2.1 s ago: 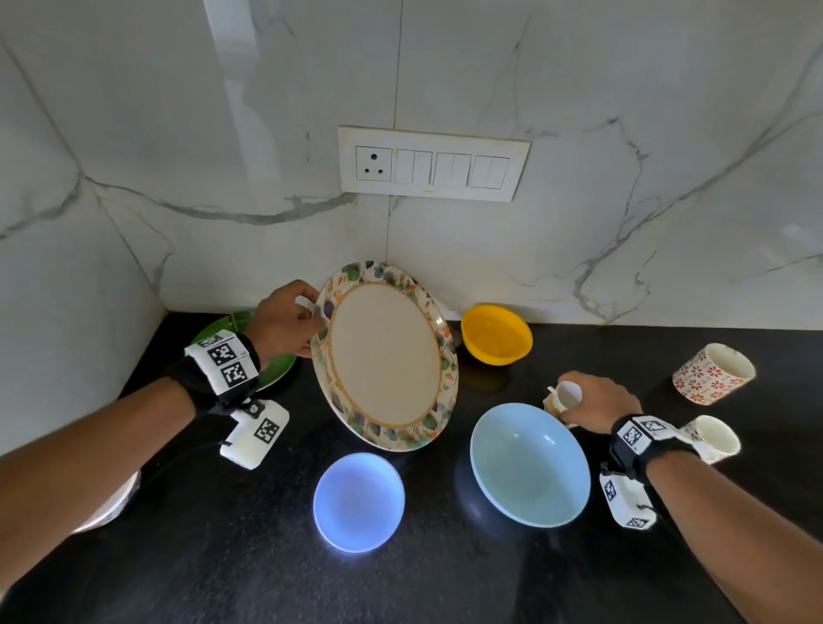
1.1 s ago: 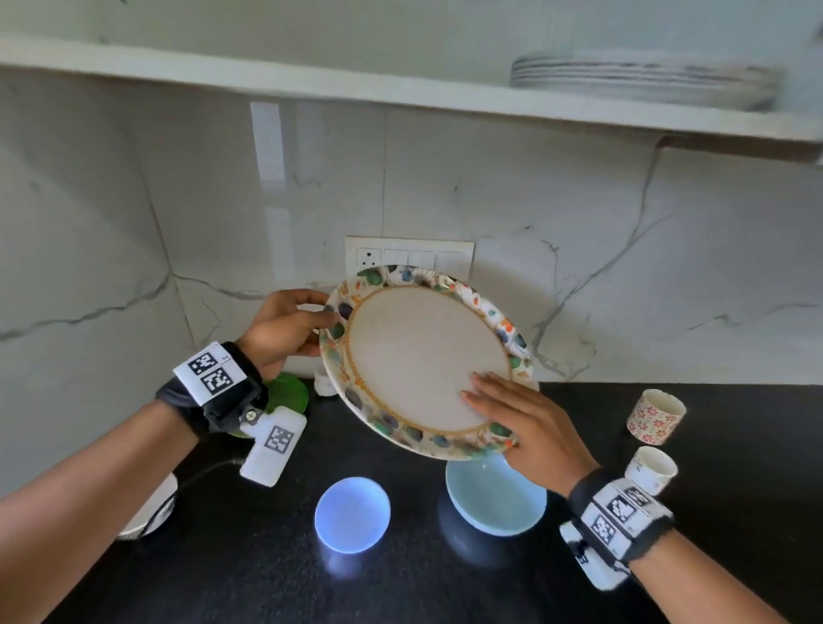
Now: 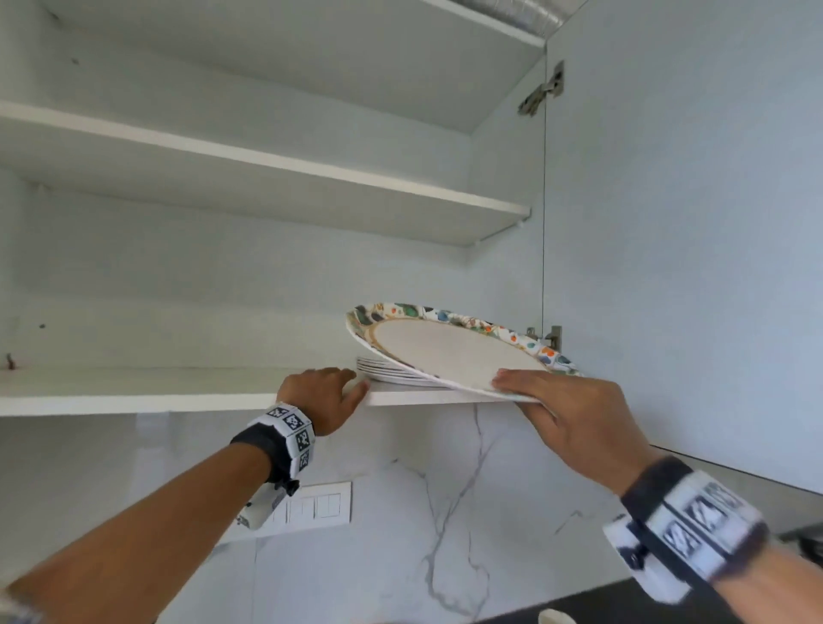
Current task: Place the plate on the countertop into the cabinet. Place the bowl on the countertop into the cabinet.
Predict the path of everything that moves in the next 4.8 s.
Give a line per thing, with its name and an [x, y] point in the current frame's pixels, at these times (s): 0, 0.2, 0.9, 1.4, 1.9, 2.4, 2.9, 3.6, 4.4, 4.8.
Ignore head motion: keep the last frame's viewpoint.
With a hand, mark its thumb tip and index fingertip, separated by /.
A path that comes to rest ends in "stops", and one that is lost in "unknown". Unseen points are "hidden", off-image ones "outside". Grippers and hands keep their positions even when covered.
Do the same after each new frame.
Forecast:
large plate with leaf-patterned rim: [460, 351] [437, 356] [416, 359] [434, 360] stops
large light blue bowl: outside outside outside outside outside outside outside outside outside [337, 461]
left hand: [369, 380]/[355, 378] [370, 383]/[359, 383] [368, 384]/[353, 383] [367, 385]/[352, 385] [363, 406]/[352, 390] outside outside outside outside [225, 424]/[218, 408]
right hand: [523, 400]/[500, 379] [487, 379]/[472, 367] [423, 369]/[437, 364] [423, 374]/[425, 345] [417, 444]/[426, 393] outside outside outside outside [365, 473]/[343, 425]

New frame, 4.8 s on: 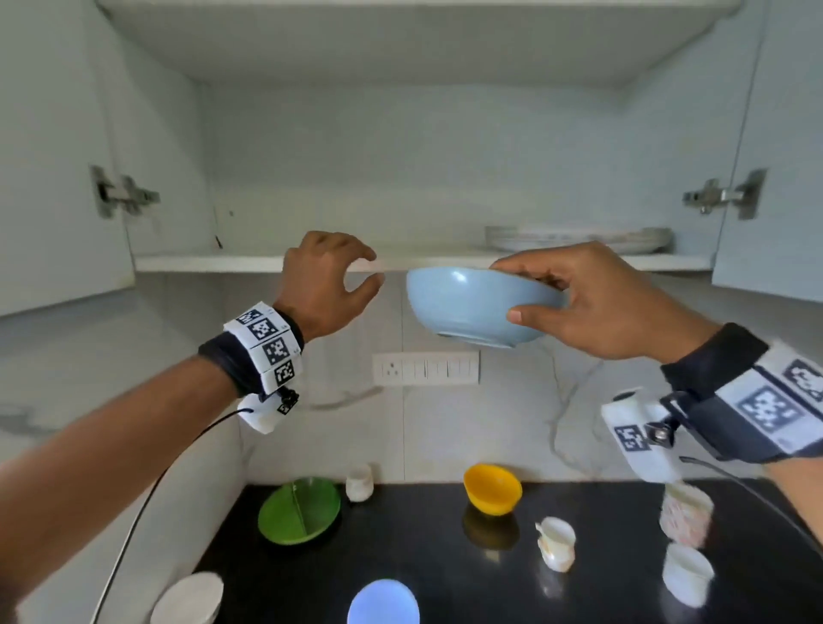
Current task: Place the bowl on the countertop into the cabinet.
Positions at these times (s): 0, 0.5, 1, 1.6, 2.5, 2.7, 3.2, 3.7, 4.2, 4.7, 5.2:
large light blue bowl: [482, 306] [422, 194] [419, 223] [427, 234] stops
yellow bowl: [492, 489] [492, 489] [492, 489] [492, 489] [492, 489] [492, 489] [492, 489] [492, 489] [492, 489] [492, 484] [461, 501]
left hand: [380, 276]/[371, 266] [359, 241]/[355, 253] [354, 247]/[356, 252] [353, 249]/[356, 253] [349, 246]/[351, 257] [345, 277]/[352, 262] [335, 509]/[344, 495] outside/[343, 567] stops
right hand: [511, 314]/[489, 271] [420, 196]/[410, 179] [408, 224]/[404, 213] [419, 225]/[419, 219] [419, 259]/[418, 256] [418, 297]/[413, 286] [428, 481]/[426, 476] outside/[454, 623] [482, 528]/[482, 507] [478, 508]/[480, 507] [462, 513]/[465, 515]

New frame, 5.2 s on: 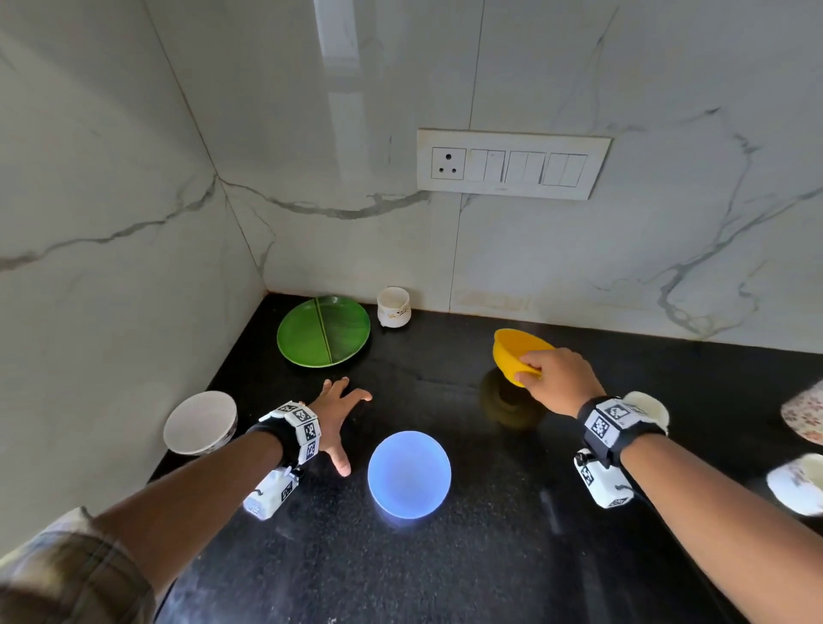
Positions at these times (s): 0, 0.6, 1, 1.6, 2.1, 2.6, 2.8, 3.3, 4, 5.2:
yellow bowl: [522, 356] [480, 317] [408, 168] hidden outside outside outside outside stops
left hand: [344, 475]/[368, 399] [379, 374]/[386, 343] outside outside outside outside outside outside [305, 115]/[325, 109] [322, 533]/[347, 445]
right hand: [522, 375]/[524, 376] [487, 344]/[487, 336] [402, 232]/[412, 191] unknown

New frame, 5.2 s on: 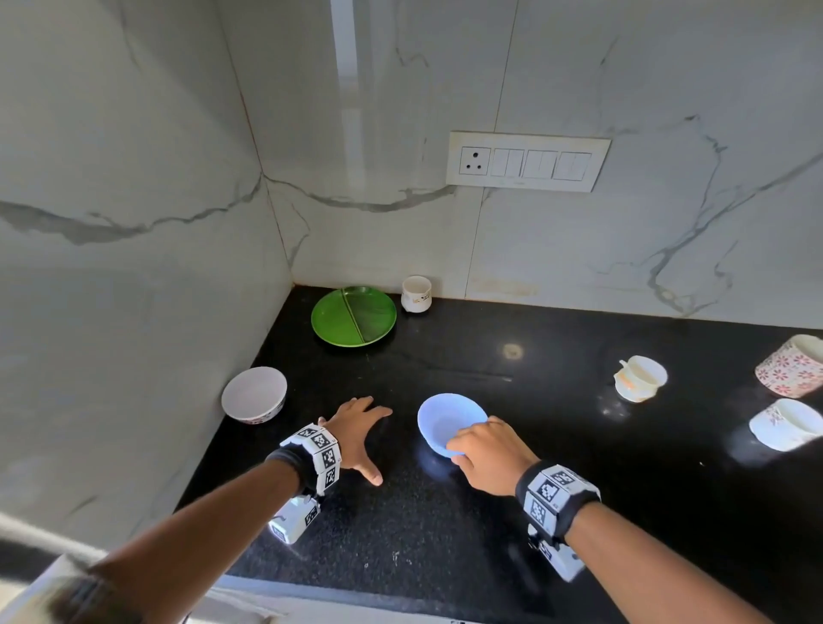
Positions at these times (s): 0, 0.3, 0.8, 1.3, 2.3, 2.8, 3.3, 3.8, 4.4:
small periwinkle bowl: [451, 423] [453, 379] [424, 160] hidden outside outside stops
left hand: [376, 484]/[388, 411] [400, 415]/[392, 370] [331, 57]/[322, 10] outside outside outside outside outside [313, 229]/[312, 195]
right hand: [461, 456]/[464, 462] [462, 405]/[470, 411] [469, 224]/[461, 232] outside outside outside outside outside [447, 165]/[449, 140]

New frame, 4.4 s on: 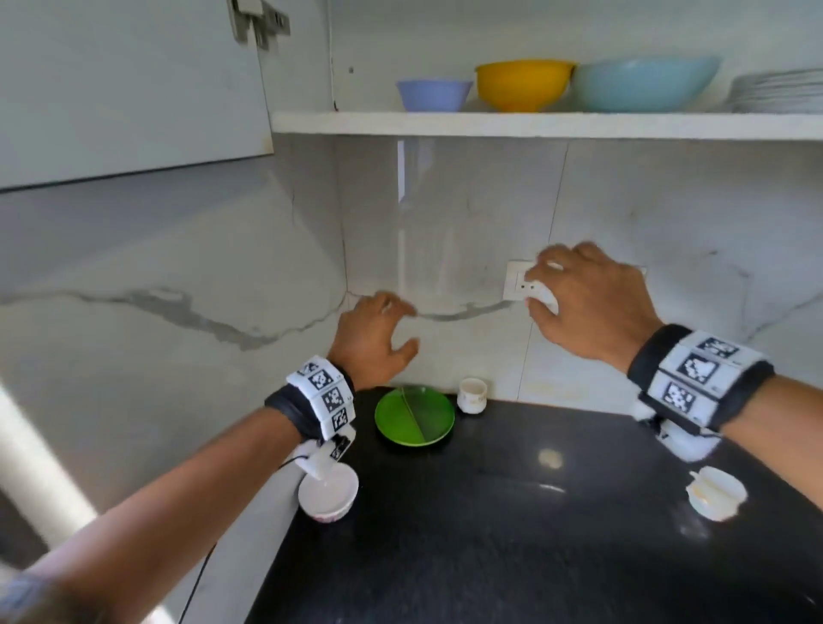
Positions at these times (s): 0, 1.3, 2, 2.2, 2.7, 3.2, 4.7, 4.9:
small white floral bowl: [328, 493] [405, 441] outside outside [365, 51] [371, 82] hidden [364, 96]
left hand: [419, 344]/[413, 316] [416, 480]/[412, 413] [517, 29]/outside outside [409, 59]/[368, 48] [386, 96]/[372, 78] [505, 55]/[484, 31] [549, 116]/[534, 83]
right hand: [535, 301]/[533, 282] [521, 516]/[517, 503] [568, 155]/[554, 154] [529, 115]/[519, 108] [496, 100]/[501, 113] [493, 97]/[514, 122] [497, 104]/[507, 121] [513, 126]/[518, 137]

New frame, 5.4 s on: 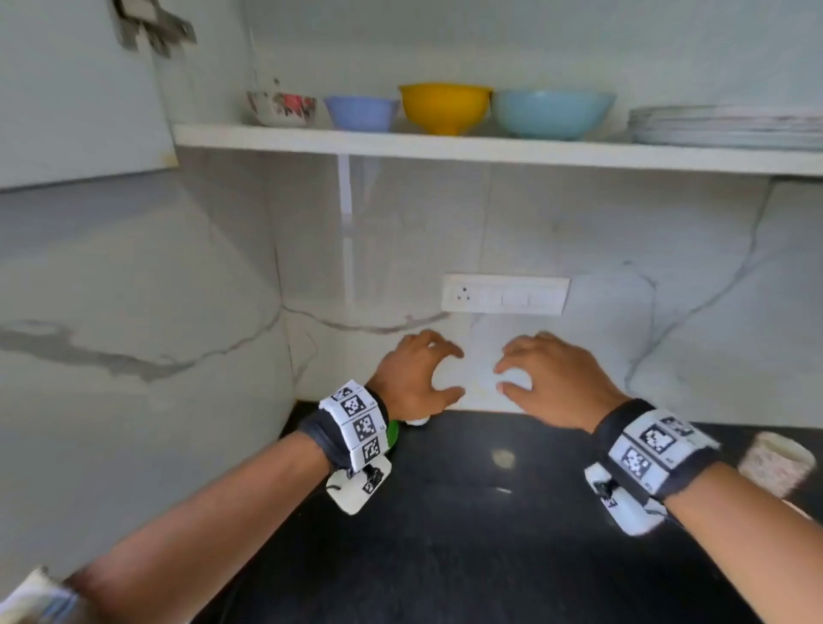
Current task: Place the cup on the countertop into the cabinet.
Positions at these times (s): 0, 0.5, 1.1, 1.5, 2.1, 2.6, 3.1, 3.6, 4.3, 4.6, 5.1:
small white cup with orange pattern: hidden [636, 485] [636, 485] [637, 486] [660, 460] [767, 277] outside outside outside outside outside
left hand: [463, 392]/[460, 355] [500, 558]/[491, 493] [529, 565]/[519, 501] [529, 565]/[520, 502] [569, 461]/[560, 435] [731, 258]/[726, 238] outside outside outside outside outside
right hand: [500, 384]/[492, 371] [595, 584]/[586, 567] [640, 501]/[644, 458] [627, 495]/[638, 473] [644, 470]/[659, 444] [744, 302]/[759, 246] outside outside outside outside outside

